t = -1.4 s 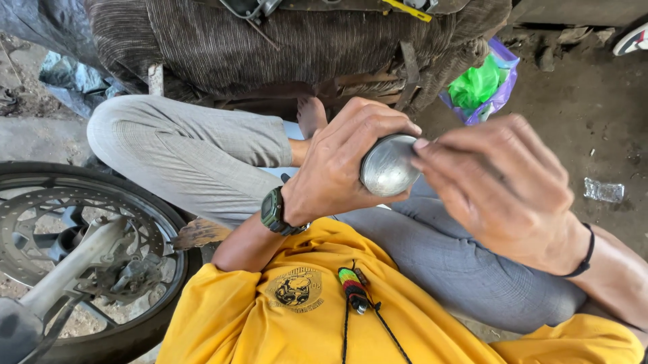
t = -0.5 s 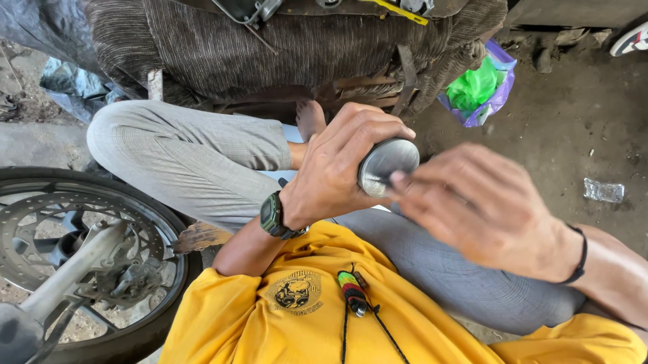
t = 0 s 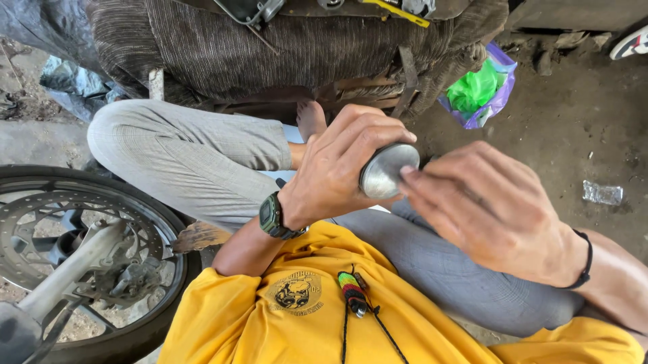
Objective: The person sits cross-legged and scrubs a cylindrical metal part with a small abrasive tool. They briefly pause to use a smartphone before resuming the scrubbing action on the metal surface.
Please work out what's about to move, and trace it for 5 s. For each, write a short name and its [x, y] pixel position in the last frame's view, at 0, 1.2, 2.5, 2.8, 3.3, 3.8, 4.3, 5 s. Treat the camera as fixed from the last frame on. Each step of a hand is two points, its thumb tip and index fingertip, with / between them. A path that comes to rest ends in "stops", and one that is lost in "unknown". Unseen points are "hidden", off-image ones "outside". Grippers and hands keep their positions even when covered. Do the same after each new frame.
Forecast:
small gray sandpaper piece: [401, 179] [412, 170] [402, 186] [396, 189] [396, 192] [394, 190] [397, 185] [400, 187]
left hand: [416, 185]/[408, 134] [418, 182]/[411, 137] [417, 189]/[411, 138] [415, 202]/[413, 140] [417, 189]/[414, 141] [411, 180]/[411, 139] stops
right hand: [402, 192]/[412, 175] [406, 194]/[421, 180] [405, 196]/[421, 188] [402, 195]/[417, 188] [401, 199]/[417, 188] [397, 200]/[414, 190] [398, 206]/[413, 193] [406, 194]/[422, 187]

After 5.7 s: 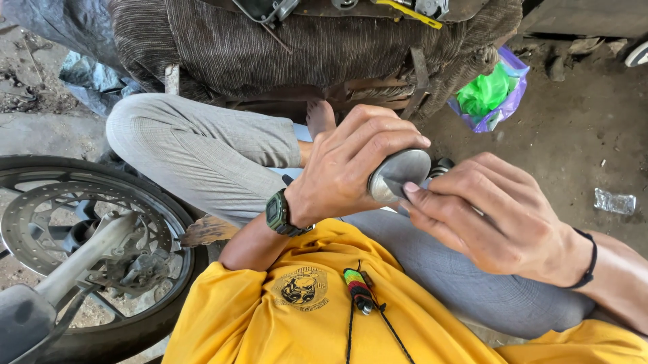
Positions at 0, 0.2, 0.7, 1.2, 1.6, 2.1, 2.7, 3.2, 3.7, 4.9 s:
small gray sandpaper piece: [400, 192] [409, 187] [410, 189] [412, 184] [413, 184] [412, 185] [416, 185] [405, 193] [408, 188] [403, 183]
left hand: [422, 175]/[423, 139] [422, 176]/[421, 138] [422, 179]/[420, 138] [422, 182]/[418, 137] [421, 193]/[418, 139] [423, 196]/[416, 138] [424, 187]/[415, 139] stops
right hand: [410, 208]/[422, 193] [410, 201]/[428, 189] [411, 202]/[432, 193] [411, 197]/[430, 191] [411, 204]/[429, 194] [410, 205]/[426, 191] [413, 197]/[431, 190] [410, 209]/[425, 194] [415, 197]/[429, 187] [415, 195]/[423, 183]

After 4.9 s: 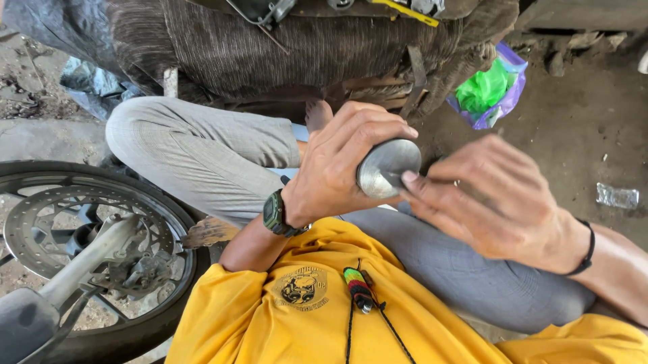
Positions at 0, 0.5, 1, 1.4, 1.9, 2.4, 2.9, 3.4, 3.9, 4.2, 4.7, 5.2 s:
silver metal cylinder: [389, 168] [386, 168] [384, 167] [384, 164] [383, 165] [381, 167] [380, 166] [379, 164] [380, 168] [380, 172] [378, 164] [376, 165]
small gray sandpaper piece: [399, 182] [401, 182] [402, 172] [399, 176] [399, 175] [405, 166] [404, 164] [399, 160] [403, 158] [398, 168] [400, 157] [399, 156]
left hand: [420, 188]/[409, 134] [416, 182]/[405, 133] [416, 182]/[401, 133] [417, 182]/[401, 131] [415, 181]/[402, 132] [414, 179]/[401, 132] [414, 177]/[401, 131] [414, 178]/[399, 129] [414, 175]/[401, 131] [414, 175]/[401, 133] [408, 176]/[397, 135] [408, 172]/[394, 131]
right hand: [411, 193]/[419, 181] [407, 192]/[413, 187] [406, 182]/[412, 180] [406, 184]/[411, 174] [406, 186]/[412, 179] [405, 174]/[419, 176] [403, 170]/[418, 168] [403, 171]/[409, 158] [411, 167]/[413, 150] [403, 168]/[415, 160] [403, 168]/[417, 165] [403, 161]/[414, 158]

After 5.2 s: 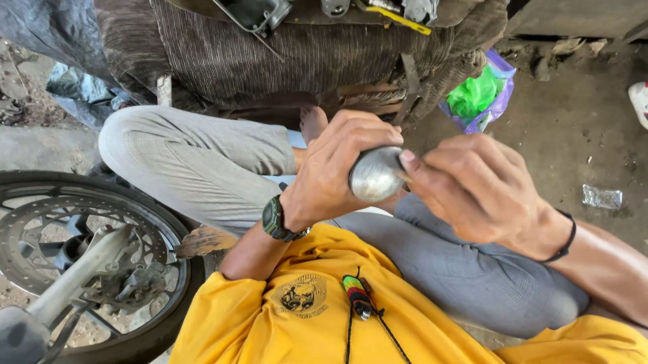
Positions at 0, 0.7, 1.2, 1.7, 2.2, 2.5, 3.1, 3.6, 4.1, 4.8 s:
silver metal cylinder: [378, 174] [375, 172] [373, 173] [373, 165] [372, 168] [373, 162] [374, 169] [376, 171] [375, 167] [365, 149]
small gray sandpaper piece: [401, 165] [399, 163] [397, 168] [393, 166] [389, 172] [393, 160] [395, 163] [403, 160] [403, 154] [409, 139]
left hand: [410, 180]/[396, 141] [406, 172]/[395, 137] [404, 172]/[393, 137] [403, 170]/[391, 135] [405, 164]/[391, 134] [407, 171]/[395, 133] [403, 164]/[396, 133] [405, 174]/[398, 135] [407, 180]/[394, 135] [402, 167]/[378, 117]
right hand: [406, 170]/[416, 167] [406, 171]/[412, 162] [405, 172]/[420, 169] [404, 174]/[410, 165] [400, 175]/[404, 166] [403, 173]/[416, 169] [407, 165]/[419, 167] [408, 164]/[417, 157] [405, 162]/[414, 158] [413, 148]/[422, 136]

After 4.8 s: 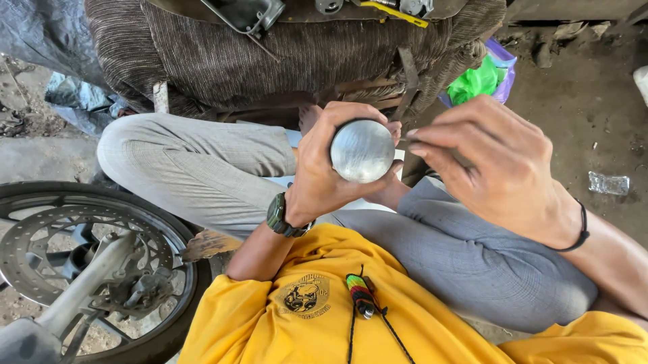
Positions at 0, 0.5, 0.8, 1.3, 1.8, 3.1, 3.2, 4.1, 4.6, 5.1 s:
silver metal cylinder: [362, 151] [381, 161] [384, 164] [380, 157] [377, 155] [385, 167] [386, 169] [373, 154] [384, 159] [374, 148]
small gray sandpaper piece: [407, 140] [397, 127] [395, 130] [396, 128] [400, 124] [399, 133] [397, 135] [402, 131] stops
left hand: [401, 167]/[374, 118] [414, 186]/[391, 125] [416, 187]/[394, 132] [413, 181]/[393, 122] [408, 180]/[391, 124] [417, 192]/[398, 135] [417, 191]/[399, 137] [408, 178]/[390, 122] [416, 183]/[399, 124] [406, 170]/[391, 117]
right hand: [411, 148]/[420, 135] [413, 128]/[405, 113] [409, 131]/[402, 116] [410, 128]/[415, 122] [414, 125]/[413, 115] [414, 131]/[414, 121] [414, 134]/[413, 125] [417, 128]/[420, 122] stops

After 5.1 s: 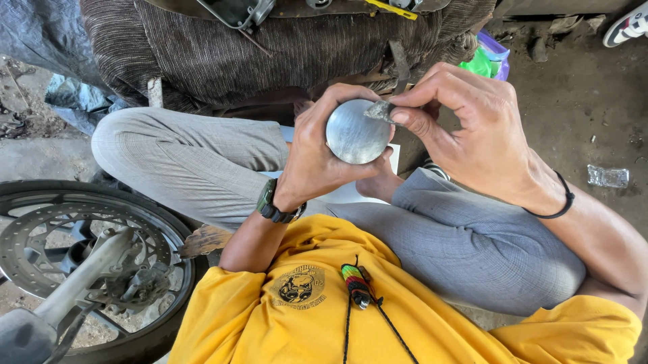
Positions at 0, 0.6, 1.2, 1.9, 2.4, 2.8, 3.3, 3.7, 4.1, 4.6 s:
silver metal cylinder: [357, 131] [363, 137] [361, 135] [350, 124] [367, 132] [367, 132] [350, 118] [360, 134] [363, 133] [359, 124]
small gray sandpaper piece: [380, 111] [384, 104] [381, 109] [378, 111] [389, 100] [382, 105] [378, 109] [387, 102] [381, 110] [383, 105]
left hand: [389, 153]/[372, 100] [397, 163]/[374, 102] [393, 157]/[371, 102] [385, 141]/[362, 94] [398, 159]/[375, 89] [398, 155]/[377, 97] [387, 132]/[360, 88] [394, 156]/[372, 99] [391, 156]/[374, 100] [391, 146]/[370, 93]
right hand: [394, 110]/[399, 104] [398, 103]/[402, 98] [396, 107]/[400, 103] [393, 114]/[400, 109] [401, 95]/[405, 92] [396, 100]/[402, 99] [393, 107]/[401, 105] [401, 99]/[408, 99] [395, 107]/[405, 105] [396, 103]/[409, 103]

